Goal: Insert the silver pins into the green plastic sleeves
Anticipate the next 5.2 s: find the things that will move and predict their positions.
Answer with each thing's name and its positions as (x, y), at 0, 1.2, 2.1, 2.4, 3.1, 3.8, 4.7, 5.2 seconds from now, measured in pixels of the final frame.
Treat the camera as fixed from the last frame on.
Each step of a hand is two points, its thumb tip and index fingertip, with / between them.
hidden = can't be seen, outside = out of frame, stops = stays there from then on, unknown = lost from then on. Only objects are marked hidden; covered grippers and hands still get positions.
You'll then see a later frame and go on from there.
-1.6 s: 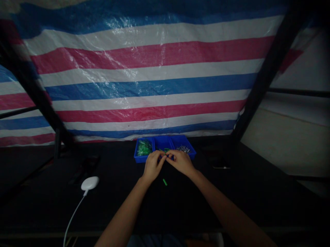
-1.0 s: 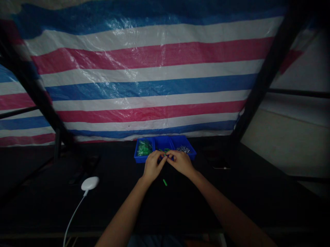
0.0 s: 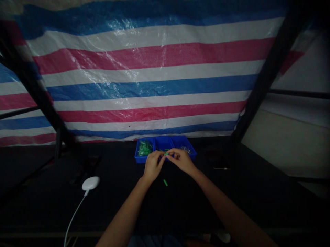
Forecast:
green plastic sleeve: (166, 183) (166, 183) (166, 183) (166, 183) (164, 180) (165, 173) (165, 153) (166, 153)
left hand: (165, 157)/(166, 156) (168, 159)/(167, 155) (166, 157)/(166, 155) (165, 157)/(166, 154) (160, 153)/(161, 151) (160, 154)/(161, 152) (167, 159)/(167, 159) (167, 158)/(167, 158)
right hand: (167, 156)/(166, 154) (171, 152)/(170, 152) (169, 161)/(166, 156) (169, 169)/(168, 165) (164, 188)/(162, 181) (162, 180)/(161, 177) (166, 157)/(166, 152) (167, 156)/(166, 152)

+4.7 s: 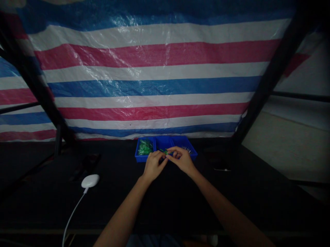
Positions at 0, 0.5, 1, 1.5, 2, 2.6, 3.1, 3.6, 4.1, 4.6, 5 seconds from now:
right hand: (167, 156)/(166, 151) (168, 155)/(167, 152) (168, 156)/(168, 155) (167, 156)/(168, 155) (168, 157)/(168, 156) (168, 155)/(168, 153) (168, 155)/(168, 153) (168, 156)/(167, 154) (173, 151)/(171, 150) (173, 151)/(171, 152) (183, 144)/(182, 143)

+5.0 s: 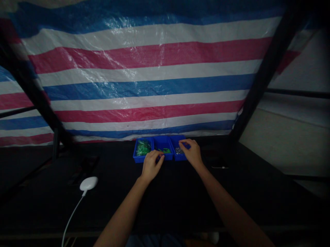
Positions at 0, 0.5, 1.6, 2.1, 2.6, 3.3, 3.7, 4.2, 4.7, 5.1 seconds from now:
blue bin of green sleeves: (143, 150) (144, 149) (140, 150) (132, 151) (129, 151) stops
blue bin of assembled pins: (163, 148) (163, 148) (159, 148) (151, 150) (148, 150) (148, 150) (146, 151) (145, 150) (144, 151) (145, 148)
blue bin for silver pins: (181, 148) (182, 148) (177, 148) (170, 150) (167, 150) (167, 149) (165, 149) stops
bunch of silver pins: (179, 150) (181, 150) (177, 150) (170, 152) (167, 153) (167, 150) (164, 151) stops
left hand: (164, 157)/(164, 156) (142, 146)/(141, 143) (132, 149)/(126, 146) (124, 151)/(115, 149) (122, 153)/(114, 150) (122, 152)/(118, 149) (120, 152)/(116, 149) (118, 153)/(116, 150) (119, 152)/(116, 150) (122, 146)/(119, 143)
right hand: (181, 143)/(179, 143) (186, 144)/(187, 139) (181, 146)/(181, 142) (175, 150)/(173, 145) (175, 151)/(171, 147) (173, 149)/(171, 144) (170, 152)/(168, 148) (172, 148)/(171, 143) (172, 149)/(171, 145) (171, 149)/(172, 149)

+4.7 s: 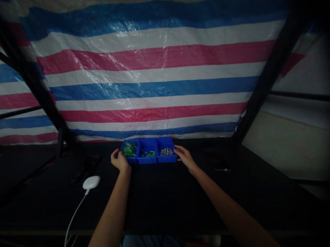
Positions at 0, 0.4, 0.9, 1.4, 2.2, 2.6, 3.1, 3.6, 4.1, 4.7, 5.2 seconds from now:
bunch of silver pins: (166, 152) (166, 152) (166, 152) (167, 152) (167, 154) (167, 155) (168, 157) (173, 161) hidden hidden (175, 163)
left hand: (121, 152)/(119, 150) (125, 146)/(121, 143) (159, 154)/(158, 152) (160, 155)/(158, 150) (161, 157)/(158, 152) (162, 158)/(159, 155) (161, 156)/(158, 156) (167, 159)/(163, 150) (184, 172)/(178, 155) (177, 162)/(175, 153) (179, 165)/(175, 153)
right hand: (174, 150)/(174, 146) (173, 150)/(174, 150) (173, 150)/(176, 153) (173, 155)/(176, 154) (173, 162)/(177, 155) unknown

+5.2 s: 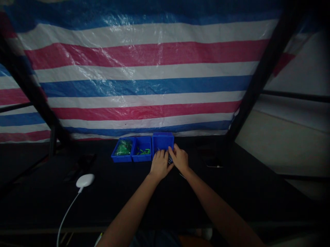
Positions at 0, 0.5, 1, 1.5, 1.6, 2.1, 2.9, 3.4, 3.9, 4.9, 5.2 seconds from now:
blue bin for silver pins: (163, 143) (163, 144) (165, 143) (164, 143) (164, 142) (165, 143) (179, 137) (183, 136) (181, 138) (177, 146) (169, 147)
bunch of silver pins: (170, 161) (172, 164) (169, 167) (167, 167) (167, 167) (166, 167) (166, 167) (168, 168) (171, 168) (174, 171) (174, 173)
left hand: (173, 163)/(169, 151) (173, 166)/(171, 151) (176, 168)/(171, 158) (179, 172)/(170, 150) (179, 172)/(170, 151) (179, 172)/(171, 156) (180, 175)/(174, 157) (179, 174)/(175, 165) (173, 163)/(175, 163) (183, 180)/(181, 165) (174, 173)/(173, 166)
right hand: (170, 148)/(171, 151) (170, 149)/(171, 150) (172, 148)/(172, 150) (171, 148)/(172, 148) (170, 148)/(172, 148) (172, 147)/(173, 148) (185, 141)/(183, 143) (189, 139)/(189, 143) (186, 139)/(187, 144) (184, 141)/(187, 147) (177, 145)/(179, 150)

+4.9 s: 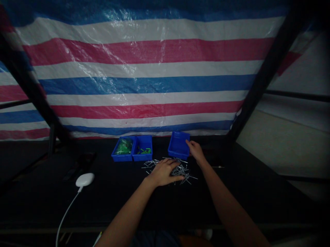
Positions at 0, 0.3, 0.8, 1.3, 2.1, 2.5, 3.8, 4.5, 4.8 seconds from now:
blue bin for silver pins: (179, 145) (171, 146) (168, 147) (168, 147) (168, 147) (168, 147) (162, 147) stops
bunch of silver pins: (175, 171) (175, 173) (171, 173) (173, 174) (166, 174) stops
left hand: (184, 180)/(182, 164) (175, 173)/(174, 166) (158, 176)/(152, 161) (165, 170)/(160, 159) (139, 159)/(146, 153) (157, 165)/(158, 160) (113, 169)/(114, 164) (95, 180)/(97, 175) (95, 173)/(94, 171)
right hand: (185, 140)/(188, 147) (178, 144)/(180, 149) (181, 145)/(179, 149) (180, 162)/(176, 164) (172, 166)/(170, 160) (169, 165)/(167, 161) (170, 152)/(167, 147) (176, 148)/(173, 145) (175, 149)/(172, 146)

